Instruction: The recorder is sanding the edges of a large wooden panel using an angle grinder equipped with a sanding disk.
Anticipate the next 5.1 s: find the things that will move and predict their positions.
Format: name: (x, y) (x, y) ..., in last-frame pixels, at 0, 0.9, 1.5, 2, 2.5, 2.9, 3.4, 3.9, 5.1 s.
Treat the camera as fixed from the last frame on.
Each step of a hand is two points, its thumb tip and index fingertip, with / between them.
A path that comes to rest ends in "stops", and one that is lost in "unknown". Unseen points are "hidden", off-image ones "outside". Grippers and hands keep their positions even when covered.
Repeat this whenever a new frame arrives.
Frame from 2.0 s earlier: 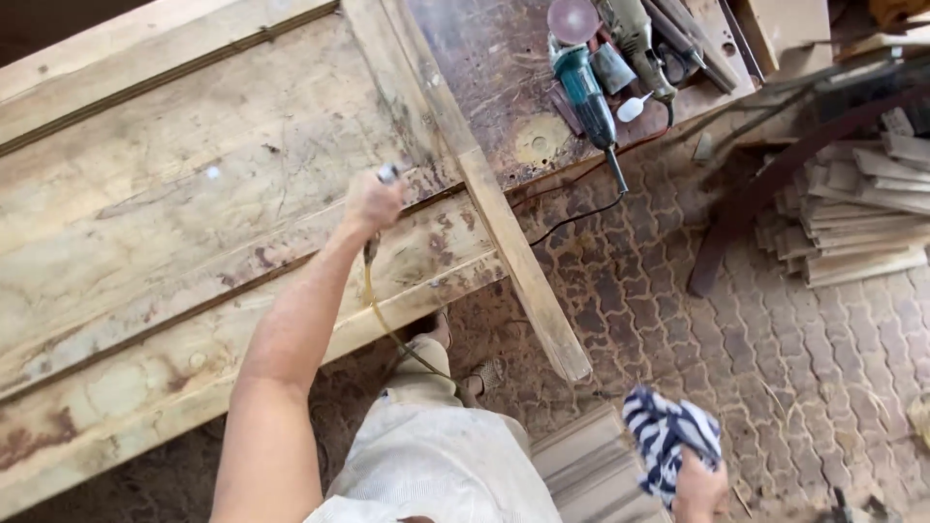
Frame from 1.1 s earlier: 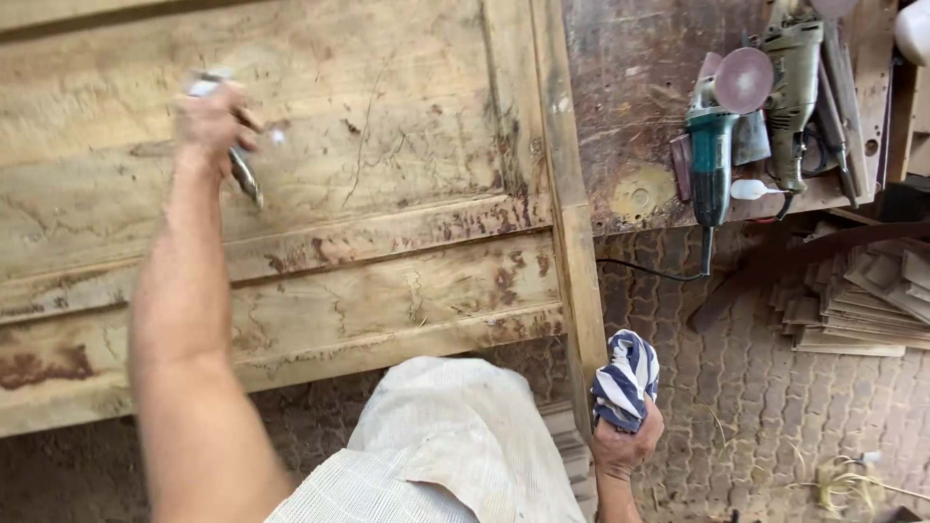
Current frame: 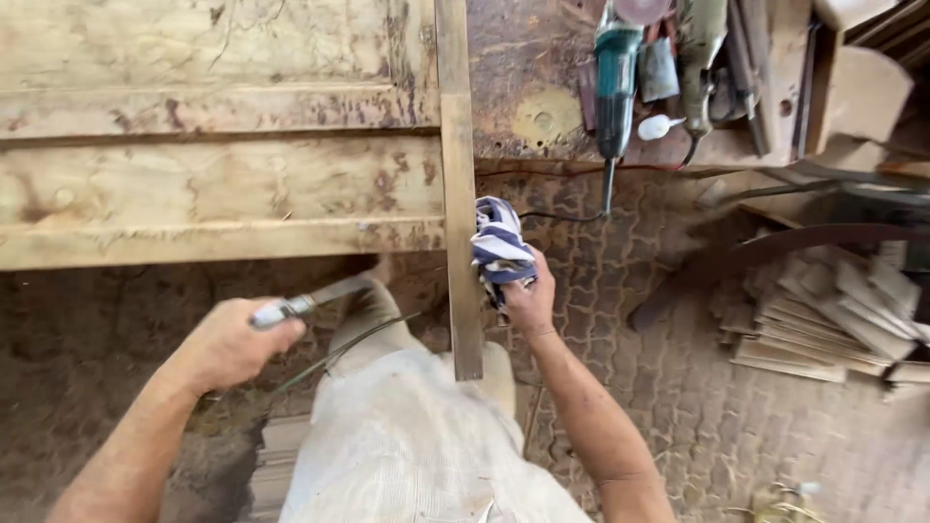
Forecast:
metal air blow gun with hose: (288, 308) (582, 382) (851, 290) (831, 85) outside stops
blue and white striped cloth: (501, 247) (729, 252) outside outside outside (876, 16) outside stops
olive-green angle grinder with sanding disk: (700, 44) (700, 44) (700, 44) (700, 44) (700, 44) (700, 44) (700, 44) outside (659, 215)
left hand: (283, 328)/(271, 343) (590, 402)/(596, 390) (843, 315)/(838, 299) (898, 69)/(903, 86) (851, 12)/(835, 21) (723, 290)/(695, 293) (679, 325)/(656, 335) (683, 319)/(670, 335) (748, 260)/(728, 273)
right hand: (501, 272)/(516, 247) (804, 266)/(807, 245) outside outside outside (893, 83)/(911, 36) outside outside (681, 239)/(653, 229)

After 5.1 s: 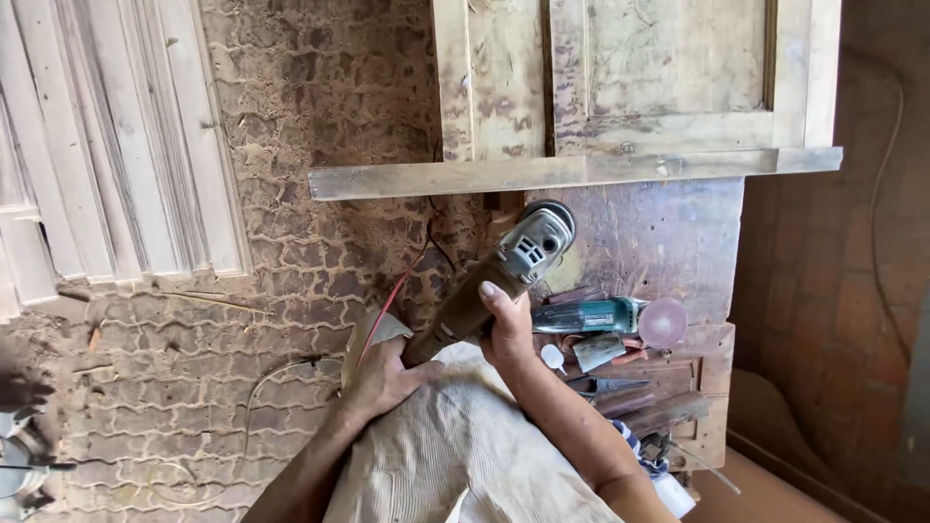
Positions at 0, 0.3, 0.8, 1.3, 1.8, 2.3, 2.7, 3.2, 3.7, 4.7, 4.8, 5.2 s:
olive-green angle grinder with sanding disk: (491, 285) (487, 261) (333, 243) (465, 193) (396, 237) (530, 212) (510, 224) (365, 243) (334, 243) (134, 356) (125, 370) (420, 236)
left hand: (442, 370)/(418, 364) (458, 355)/(433, 340) (350, 270)/(345, 270) (483, 249)/(471, 254) (377, 263)/(375, 267) (501, 288)/(478, 287) (464, 344)/(443, 336) (379, 354)/(386, 383) (359, 355)/(371, 378) (231, 443)/(270, 470) (224, 453)/(268, 473) (431, 346)/(429, 373)
right hand: (488, 288)/(491, 268) (483, 268)/(484, 254) (321, 253)/(321, 247) (479, 228)/(469, 239) (359, 260)/(365, 251) (520, 251)/(515, 250) (513, 257)/(515, 251) (361, 270)/(369, 253) (324, 271)/(336, 255) (160, 377)/(178, 351) (139, 395)/(162, 360) (445, 264)/(444, 255)

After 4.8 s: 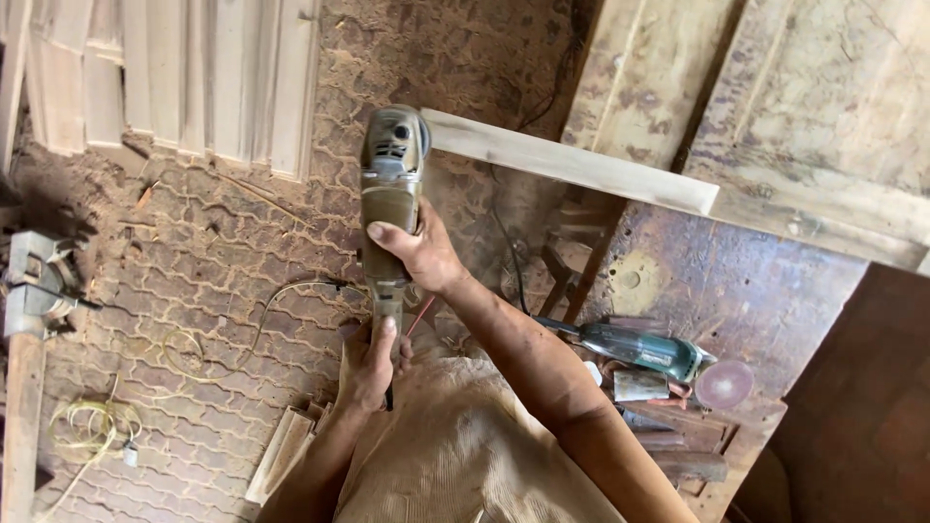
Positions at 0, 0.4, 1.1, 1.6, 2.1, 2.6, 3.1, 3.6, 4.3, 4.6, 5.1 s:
olive-green angle grinder with sanding disk: (388, 218) (701, 277) (635, 216) (719, 255) (677, 196) (689, 143) (699, 150) (635, 180) (621, 218) (620, 215) (623, 182)
left hand: (393, 315)/(411, 350) (618, 341)/(592, 358) (571, 301)/(564, 322) (655, 309)/(598, 320) (615, 282)/(596, 313) (609, 214)/(610, 266) (613, 215)/(607, 273) (596, 204)/(607, 269) (561, 226)/(561, 282) (565, 225)/(567, 277) (568, 193)/(563, 230)
right hand: (362, 229)/(382, 202) (692, 275)/(685, 258) (649, 228)/(647, 201) (720, 250)/(714, 239) (671, 195)/(676, 177) (698, 118)/(697, 117) (712, 110)/(699, 119) (606, 191)/(630, 167) (616, 184)/(628, 201) (616, 179)/(621, 196) (626, 151)/(627, 166)

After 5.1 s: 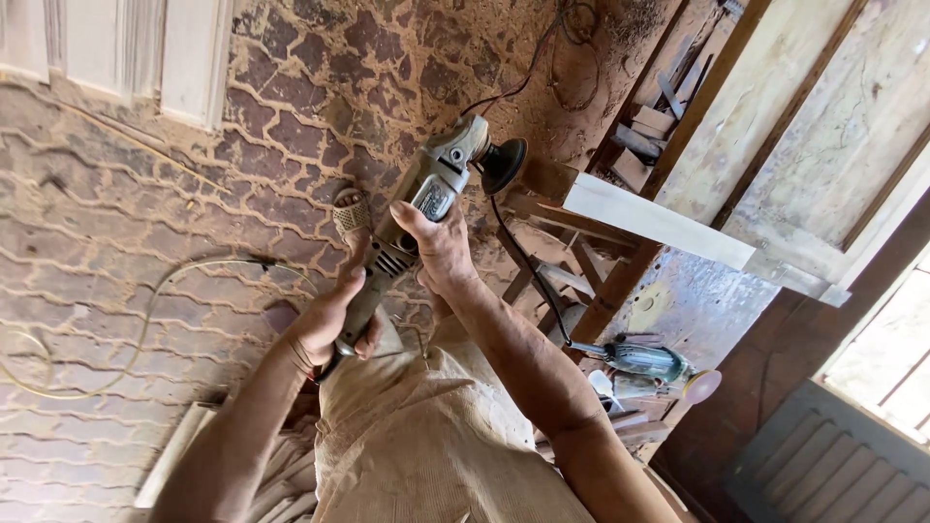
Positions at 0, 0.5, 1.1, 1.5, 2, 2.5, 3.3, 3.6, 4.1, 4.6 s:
olive-green angle grinder with sanding disk: (414, 221) (431, 177) (426, 251) (444, 269) (409, 329) (487, 328) (551, 268) (917, 327) outside outside
left hand: (355, 266)/(377, 294) (357, 202)/(364, 279) (400, 319)/(420, 331) (427, 340)/(471, 362) (422, 425)/(441, 405) (443, 429)/(435, 433) (420, 334)/(410, 334) (770, 372)/(720, 362) outside/(895, 372) outside/(916, 390)
right hand: (390, 206)/(415, 193) (406, 154)/(430, 153) (376, 264)/(407, 237) (403, 292)/(430, 262) (420, 393)/(401, 314) (504, 388)/(484, 329) (638, 361)/(621, 301) outside outside outside

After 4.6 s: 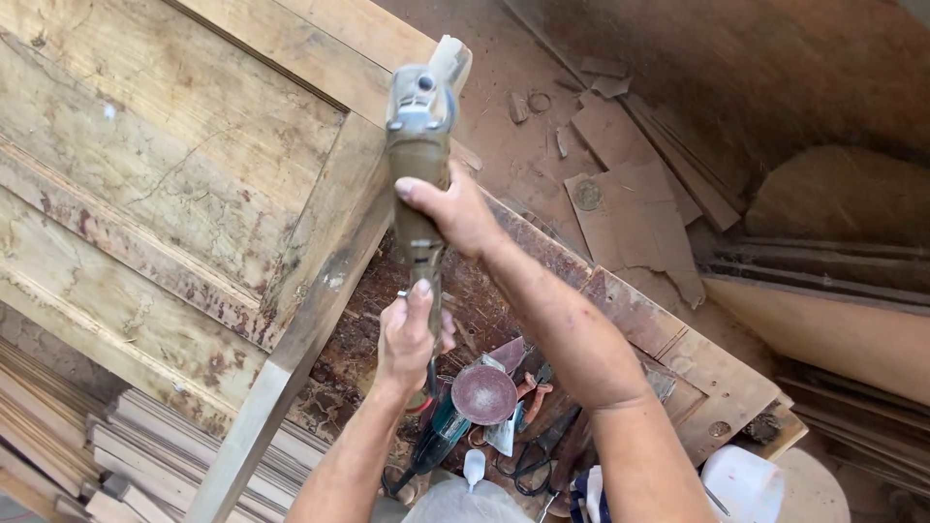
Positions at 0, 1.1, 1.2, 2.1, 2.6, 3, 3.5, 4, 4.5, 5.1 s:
olive-green angle grinder with sanding disk: (418, 182) (323, 221) (304, 271) (339, 190) (333, 260) (329, 202) (288, 221) (357, 250) (374, 278) (369, 296)
left hand: (420, 276)/(450, 316) (359, 306)/(409, 337) (347, 330)/(398, 357) (355, 296)/(398, 330) (359, 354)/(404, 373) (351, 310)/(388, 336) (320, 331)/(374, 350) (379, 349)/(417, 370) (394, 371)/(430, 389) (389, 383)/(427, 404)
right hand: (383, 189)/(403, 174) (287, 239)/(322, 208) (263, 271)/(301, 236) (300, 208)/(330, 188) (292, 289)/(332, 250) (287, 226)/(315, 202) (258, 252)/(299, 208) (330, 278)/(365, 239) (353, 296)/(384, 264) (344, 315)/(373, 280)

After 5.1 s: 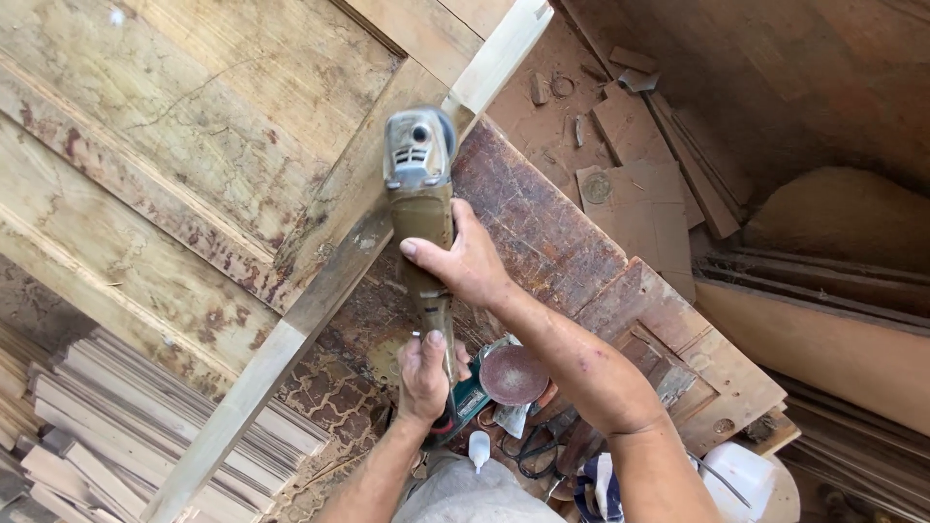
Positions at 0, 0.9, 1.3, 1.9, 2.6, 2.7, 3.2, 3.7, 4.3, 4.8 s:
olive-green angle grinder with sanding disk: (421, 230) (315, 377) (322, 412) (445, 259) (394, 474) (374, 475) (341, 276) (343, 306) (293, 466) (199, 354)
left hand: (434, 325)/(466, 353) (352, 485)/(386, 478) (354, 514)/(389, 509) (455, 368)/(474, 397) outside outside (349, 386)/(374, 407) (370, 412)/(396, 454) outside (221, 461)/(262, 478)
right hand: (397, 246)/(422, 213) (293, 407)/(318, 362) (296, 453)/(324, 398) (422, 282)/(444, 257) (385, 513)/(387, 465) (362, 518)/(371, 463) (298, 315)/(343, 277) (319, 328)/(343, 304) (272, 503)/(289, 454) (139, 398)/(202, 343)

